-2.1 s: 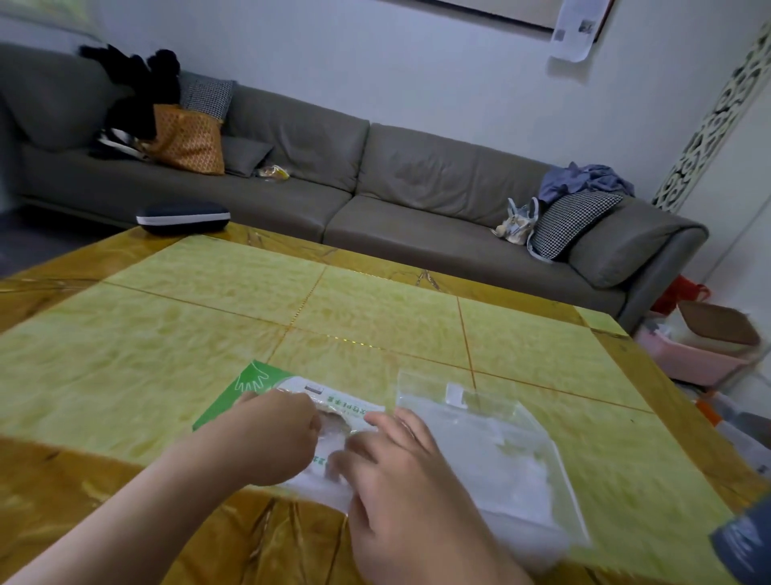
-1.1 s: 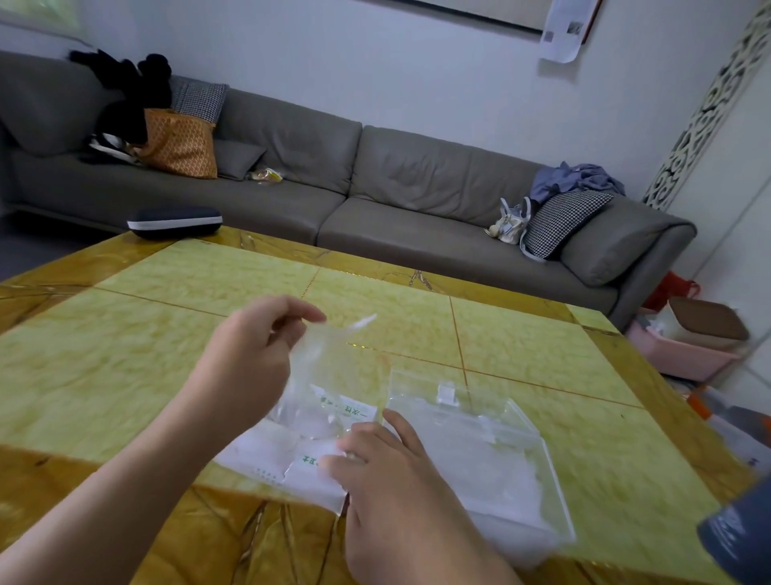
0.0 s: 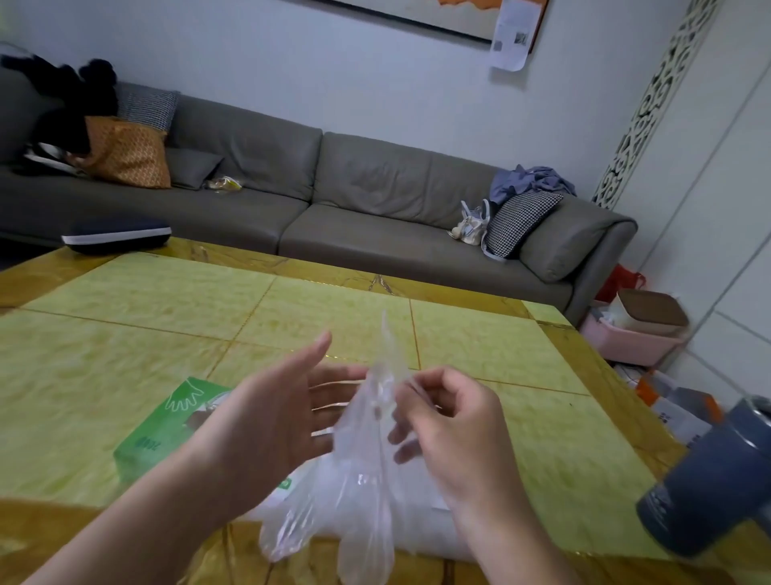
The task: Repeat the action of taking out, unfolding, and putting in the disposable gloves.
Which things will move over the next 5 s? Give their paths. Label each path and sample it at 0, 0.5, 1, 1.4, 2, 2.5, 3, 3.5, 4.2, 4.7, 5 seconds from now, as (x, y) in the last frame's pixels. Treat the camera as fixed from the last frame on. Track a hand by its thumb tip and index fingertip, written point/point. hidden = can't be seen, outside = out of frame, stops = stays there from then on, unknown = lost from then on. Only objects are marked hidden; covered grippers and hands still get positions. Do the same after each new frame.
clear disposable plastic glove: (355, 464) (385, 427) (413, 427) (439, 450) (435, 466) (419, 463) (422, 460) (422, 461) (416, 477) (405, 474) (409, 460)
left hand: (342, 351)/(377, 386) (323, 396)/(347, 409) (331, 376)/(340, 411) (404, 385)/(424, 375) (419, 491)/(405, 453) (408, 477)/(399, 468) (402, 466)/(396, 463) (394, 440)/(397, 444) (376, 486)/(382, 429) (352, 447)/(378, 442) (370, 487)/(364, 492)
right hand: (406, 389)/(404, 397) (439, 379)/(437, 404) (488, 379)/(475, 386) (479, 393)/(468, 411) (454, 416)/(475, 426) (437, 462)/(445, 461) (425, 467)/(423, 450) (437, 480)/(427, 455) (430, 504)/(433, 454) (453, 485)/(435, 452) (464, 466)/(439, 454)

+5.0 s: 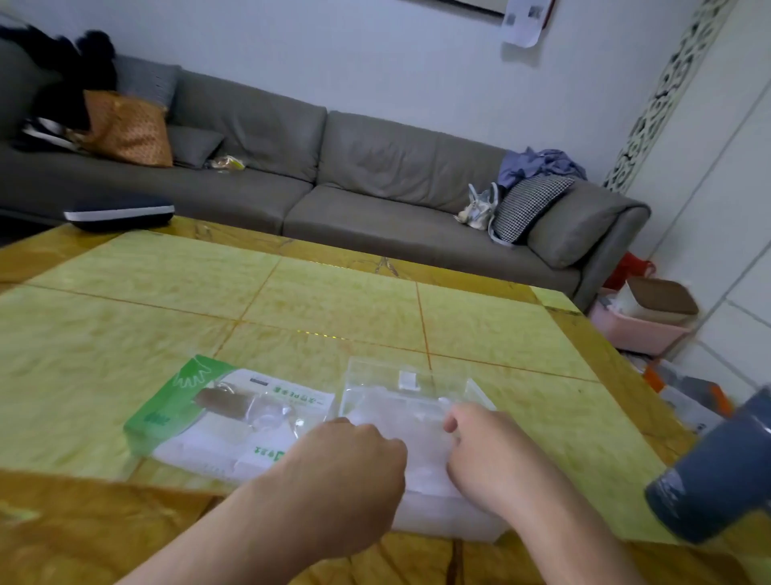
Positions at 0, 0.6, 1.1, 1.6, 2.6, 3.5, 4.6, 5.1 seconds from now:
clear disposable plastic glove: hidden (267, 415) (247, 402) (234, 347) (348, 364) (384, 369) (443, 433) (458, 440)
left hand: (377, 466)/(371, 472) (258, 398)/(231, 416) (257, 342)/(260, 362) (252, 271)/(266, 280) (342, 317)/(366, 353) (341, 398)/(366, 347) (416, 444)/(425, 416) (408, 432)/(412, 429)
right hand: (472, 447)/(445, 435) (298, 476)/(278, 440) (282, 502)/(275, 485) (276, 488)/(266, 459) (379, 382)/(396, 382) (453, 337)/(430, 349) (499, 446)/(483, 452) (522, 464)/(537, 455)

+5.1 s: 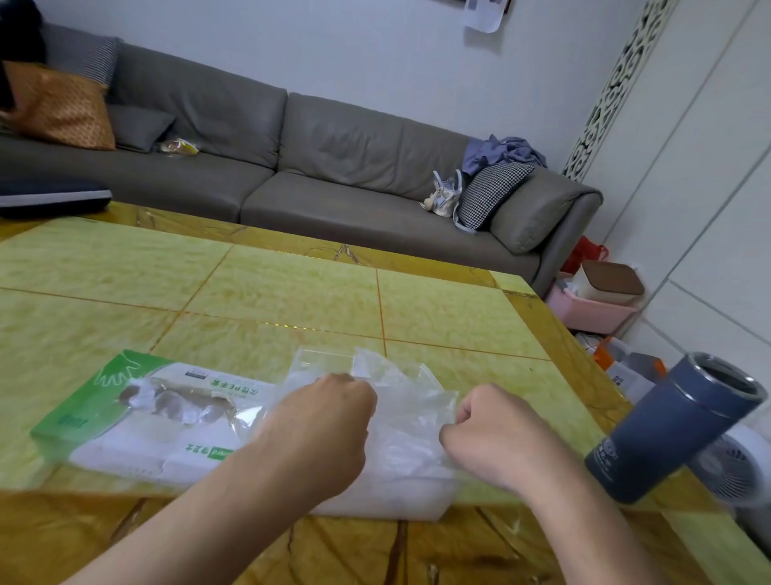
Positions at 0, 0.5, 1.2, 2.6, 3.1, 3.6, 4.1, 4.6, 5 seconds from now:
clear disposable plastic glove: (401, 422) (369, 424) (364, 426) (370, 434) (369, 426) (321, 422) hidden hidden hidden
clear disposable plastic glove: hidden hidden hidden hidden hidden hidden (216, 412) (187, 350) (210, 336)
left hand: (354, 417)/(359, 415) (361, 438)/(381, 421) (342, 450)/(339, 463) (345, 454)/(333, 441) (327, 427)/(341, 415) (210, 382)/(203, 393) (213, 398)/(204, 408) (167, 288)/(182, 320) (167, 306)/(189, 290)
right hand: (464, 442)/(476, 432) (396, 429)/(372, 420) (364, 455)/(371, 422) (363, 463)/(368, 425) (392, 441)/(373, 424) (376, 386)/(363, 393) (226, 484)/(207, 465) (221, 491)/(205, 487) (234, 389)/(290, 330)

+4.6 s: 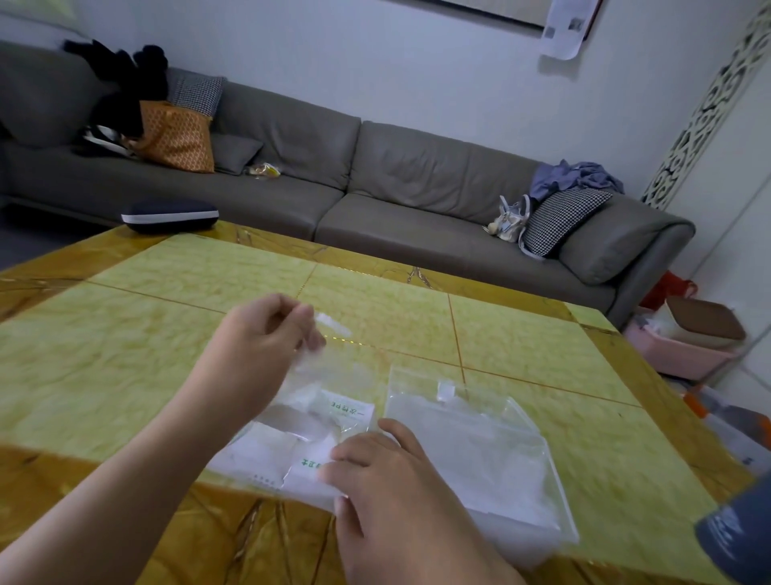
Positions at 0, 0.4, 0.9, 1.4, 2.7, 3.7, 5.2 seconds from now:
clear disposable plastic glove: (316, 368) (338, 358) (436, 402) (436, 430) (466, 444) (470, 467) (462, 470)
left hand: (303, 311)/(313, 340) (305, 327)/(325, 315) (366, 282)/(441, 374) (398, 400)/(401, 327) (392, 384)/(428, 361) (473, 499)/(484, 453) (431, 481)/(432, 412)
right hand: (341, 505)/(319, 497) (376, 413)/(416, 360) (464, 373)/(476, 402) (514, 356)/(490, 381) (514, 433)/(524, 415) (507, 427)/(499, 406) (491, 489)/(495, 430)

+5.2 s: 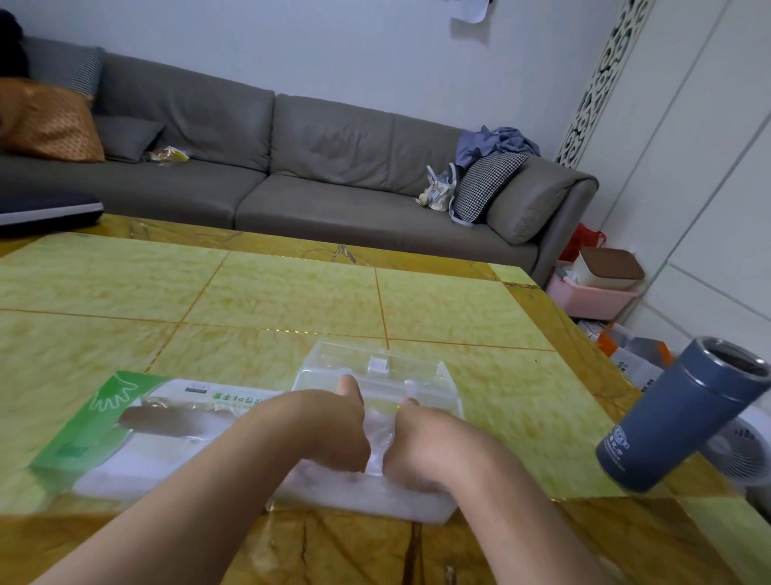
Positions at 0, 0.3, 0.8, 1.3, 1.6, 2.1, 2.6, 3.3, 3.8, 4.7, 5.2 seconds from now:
clear disposable plastic glove: (378, 440) (378, 433) (331, 421) (331, 421) (331, 421) (331, 421) (331, 421) hidden hidden hidden hidden
clear disposable plastic glove: hidden hidden hidden hidden hidden hidden (205, 433) (188, 346) (147, 274) (281, 337) (310, 352)
green and white glove box: (160, 437) (160, 437) (160, 437) (160, 437) (160, 437) (165, 444) (169, 453) (174, 424) stops
left hand: (343, 458)/(347, 389) (350, 421)/(343, 389) (227, 369)/(269, 352) (185, 404)/(209, 414) (195, 406)/(162, 421) (227, 421)/(186, 455) (172, 416)/(171, 433) (145, 313)/(177, 330) (114, 270)/(149, 264) (295, 361)/(316, 366) (275, 370)/(293, 341)
right hand: (405, 454)/(412, 395) (412, 439)/(403, 421) (405, 399)/(387, 372) (340, 423)/(334, 405) (351, 414)/(337, 389) (377, 387)/(368, 411) (356, 389)/(337, 385) (241, 501)/(214, 455) (206, 493)/(206, 455) (341, 353)/(341, 364) (368, 347)/(377, 337)

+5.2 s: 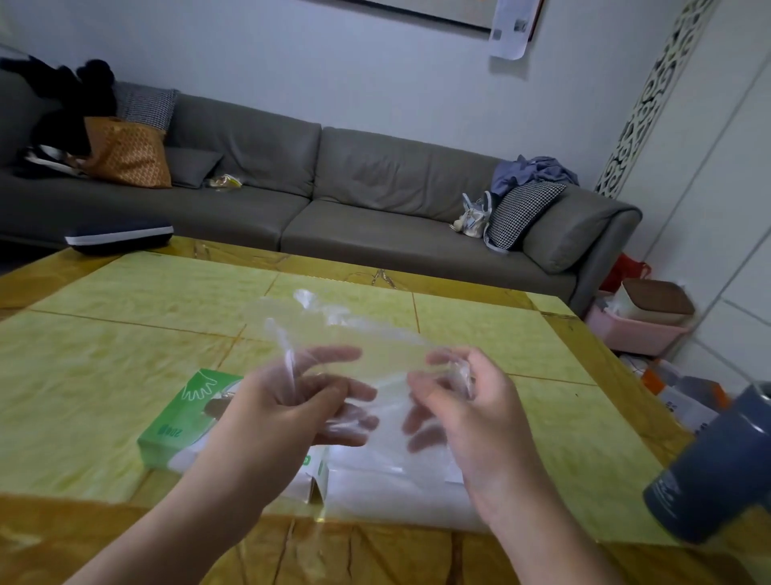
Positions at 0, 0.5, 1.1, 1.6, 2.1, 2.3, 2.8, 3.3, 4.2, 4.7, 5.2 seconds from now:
clear disposable plastic glove: (367, 374) (418, 370) (437, 413) (443, 436) (415, 443) (424, 445) (424, 445) (416, 451) (405, 464) (412, 460) (420, 457)
left hand: (337, 388)/(353, 363) (339, 378)/(353, 354) (413, 408)/(441, 403) (426, 470)/(418, 418) (423, 484)/(412, 429) (423, 489)/(409, 433) (412, 448)/(423, 413) (408, 469)/(390, 446) (367, 466)/(388, 420) (400, 450)/(409, 452) (389, 471)/(374, 399)
right hand: (420, 372)/(427, 363) (493, 352)/(486, 359) (476, 399)/(476, 418) (485, 387)/(506, 421) (441, 429)/(430, 420) (436, 446)/(452, 456) (413, 459)/(414, 421) (431, 467)/(415, 438) (418, 490)/(409, 446) (430, 471)/(432, 486) (410, 483)/(405, 441)

